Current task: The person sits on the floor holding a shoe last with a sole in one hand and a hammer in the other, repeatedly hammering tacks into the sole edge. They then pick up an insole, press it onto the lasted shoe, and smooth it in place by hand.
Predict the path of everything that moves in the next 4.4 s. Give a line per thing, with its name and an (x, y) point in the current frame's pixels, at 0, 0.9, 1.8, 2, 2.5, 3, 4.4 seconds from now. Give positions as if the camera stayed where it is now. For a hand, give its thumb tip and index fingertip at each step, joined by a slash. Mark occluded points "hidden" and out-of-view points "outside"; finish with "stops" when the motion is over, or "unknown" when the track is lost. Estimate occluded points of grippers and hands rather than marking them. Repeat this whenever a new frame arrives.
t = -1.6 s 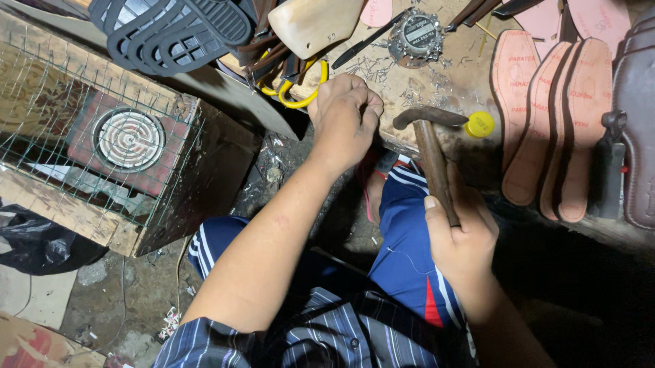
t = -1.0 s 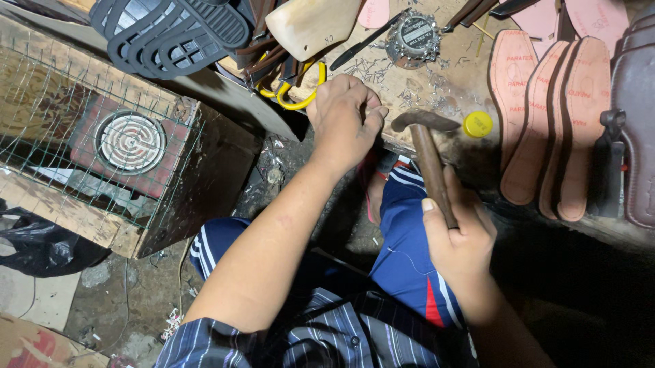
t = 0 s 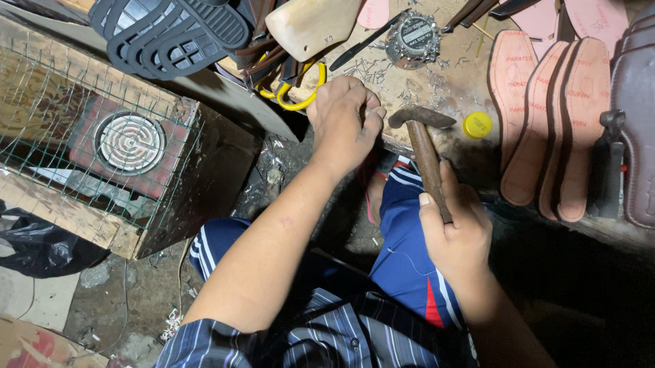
wooden-handled cobbler's hammer: (426, 159) (426, 148) (402, 199) (402, 194) (421, 191) stops
left hand: (377, 114)/(373, 110) (376, 115)/(375, 109) (371, 110)/(371, 103) (353, 76)/(349, 70) (387, 108)/(397, 101) (396, 109)/(398, 105) (389, 86)/(391, 79)
right hand: (426, 198)/(444, 164) (428, 191)/(447, 150) (411, 228)/(429, 209) (412, 225)/(428, 206) (423, 225)/(441, 208) stops

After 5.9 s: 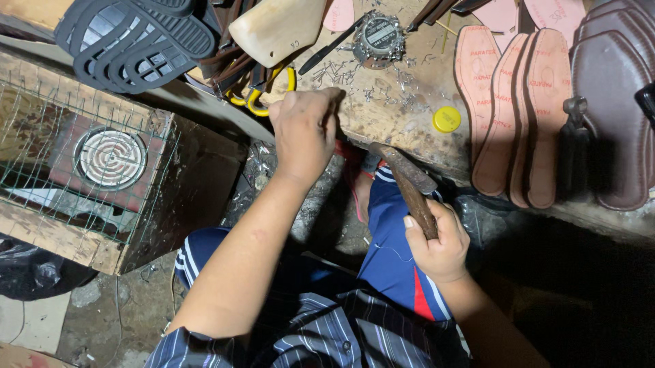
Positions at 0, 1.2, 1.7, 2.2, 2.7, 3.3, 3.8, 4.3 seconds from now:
wooden-handled cobbler's hammer: (408, 186) (388, 143) (386, 145) (387, 138) (414, 191) (407, 185) (536, 77) hidden
left hand: (331, 114)/(339, 94) (339, 101)/(336, 100) (338, 99)/(338, 100) (335, 97)/(337, 98) (341, 108)/(344, 95) (293, 117)/(293, 112) (158, 303)/(158, 300) (130, 365)/(136, 367)
right hand: (408, 218)/(424, 201) (390, 185)/(406, 145) (388, 187)/(404, 150) (388, 183)/(405, 145) (413, 226)/(426, 210) (409, 218)/(422, 196) (549, 126)/(555, 133) (310, 170)/(310, 163)

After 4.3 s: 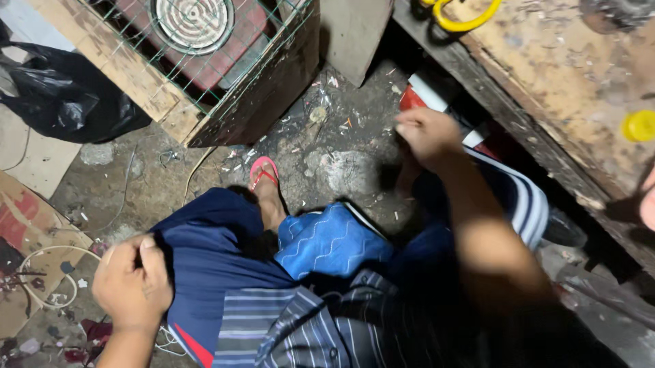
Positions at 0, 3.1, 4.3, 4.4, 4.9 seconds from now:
left hand: (146, 243)/(148, 247) (189, 227)/(190, 218) (349, 156)/(348, 139) (375, 140)/(384, 114) outside
right hand: (398, 123)/(399, 115) (366, 121)/(363, 121) (414, 158)/(430, 145) (395, 167)/(410, 156) (445, 144)/(447, 146)

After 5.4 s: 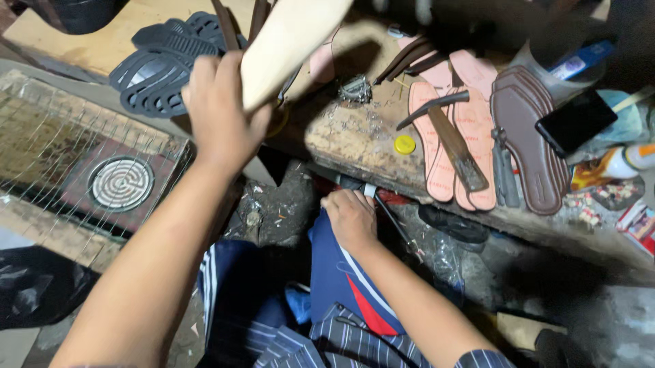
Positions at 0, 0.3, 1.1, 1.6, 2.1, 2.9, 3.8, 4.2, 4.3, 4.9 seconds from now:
pale wooden shoe last: (287, 43) (281, 233) (284, 250) (284, 249) (285, 249) (287, 250) (291, 259) stops
brown insole with pink underside: (526, 145) (526, 145) (526, 145) (525, 142) (521, 148) (322, 259) (273, 268) stops
gray metal pincers: (505, 167) (505, 167) (509, 151) (499, 173) stops
left hand: (264, 109)/(241, 65) (237, 270)/(232, 230) (260, 284)/(238, 253) (261, 283)/(239, 252) (261, 285)/(239, 252) (265, 278)/(248, 244) (269, 290)/(256, 246) (236, 258)/(240, 254) (211, 254)/(218, 253) (233, 268)/(231, 267)
right hand: (323, 202)/(328, 199) (389, 192)/(396, 172) (502, 143)/(521, 131) (528, 183)/(559, 169) (546, 181)/(554, 174) (349, 248)/(346, 233) (275, 281)/(258, 262) stops

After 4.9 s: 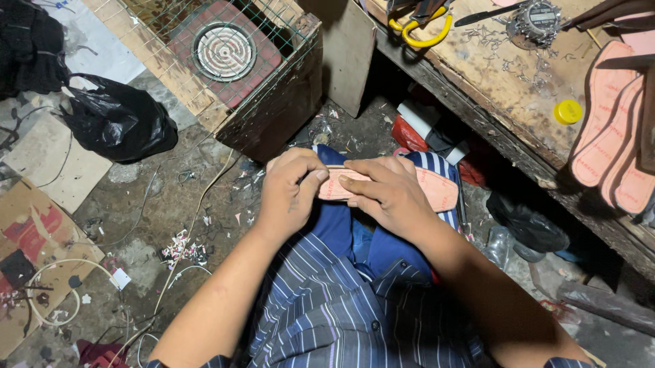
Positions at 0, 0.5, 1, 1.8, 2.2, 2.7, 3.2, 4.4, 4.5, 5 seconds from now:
pale wooden shoe last: (379, 189) (380, 187) (370, 182) (347, 183) (348, 184) (353, 183) (376, 184) (373, 188) (375, 188) (380, 193)
brown insole with pink underside: (383, 186) (385, 183) (372, 185) (346, 191) (348, 190) (354, 184) (379, 178) (377, 182) (378, 183) (384, 187)
left hand: (322, 174)/(320, 173) (279, 146)/(283, 151) (309, 180)/(313, 163) (278, 189)/(286, 168) (279, 190)/(287, 169) (290, 182)/(296, 164) (329, 172)/(331, 156) (336, 203)/(335, 165) (336, 203)/(336, 166) (339, 207)/(340, 170)
right hand: (350, 206)/(343, 184) (352, 200)/(345, 174) (449, 185)/(456, 164) (422, 209)/(419, 200) (426, 206)/(423, 200) (434, 199)/(433, 194) (383, 198)/(386, 160) (359, 204)/(361, 166) (362, 207)/(362, 162) (497, 60)/(498, 51)

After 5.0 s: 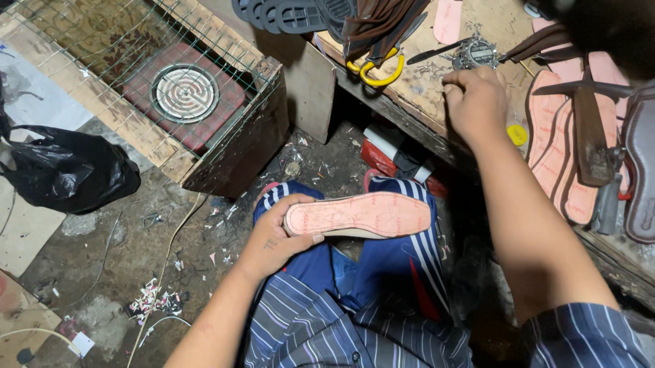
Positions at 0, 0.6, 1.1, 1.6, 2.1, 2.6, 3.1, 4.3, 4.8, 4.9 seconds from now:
pale wooden shoe last: (356, 222) (358, 221) (359, 221) (361, 220) (360, 220) (360, 221) (362, 221) (369, 215) stops
brown insole with pink underside: (359, 216) (361, 215) (361, 215) (363, 215) (363, 214) (362, 214) (364, 215) (373, 210) stops
left hand: (318, 240)/(314, 203) (319, 242)/(315, 204) (319, 242)/(316, 204) (321, 242)/(318, 204) (322, 240)/(318, 201) (322, 240)/(318, 202) (323, 242)/(318, 203) (330, 236)/(326, 197) stops
right hand: (448, 88)/(448, 79) (441, 80)/(447, 74) (465, 72)/(469, 70) (446, 83)/(459, 73) (458, 68)/(462, 61) (451, 71)/(449, 67) (436, 60)/(441, 61) (314, 212)/(312, 207) stops

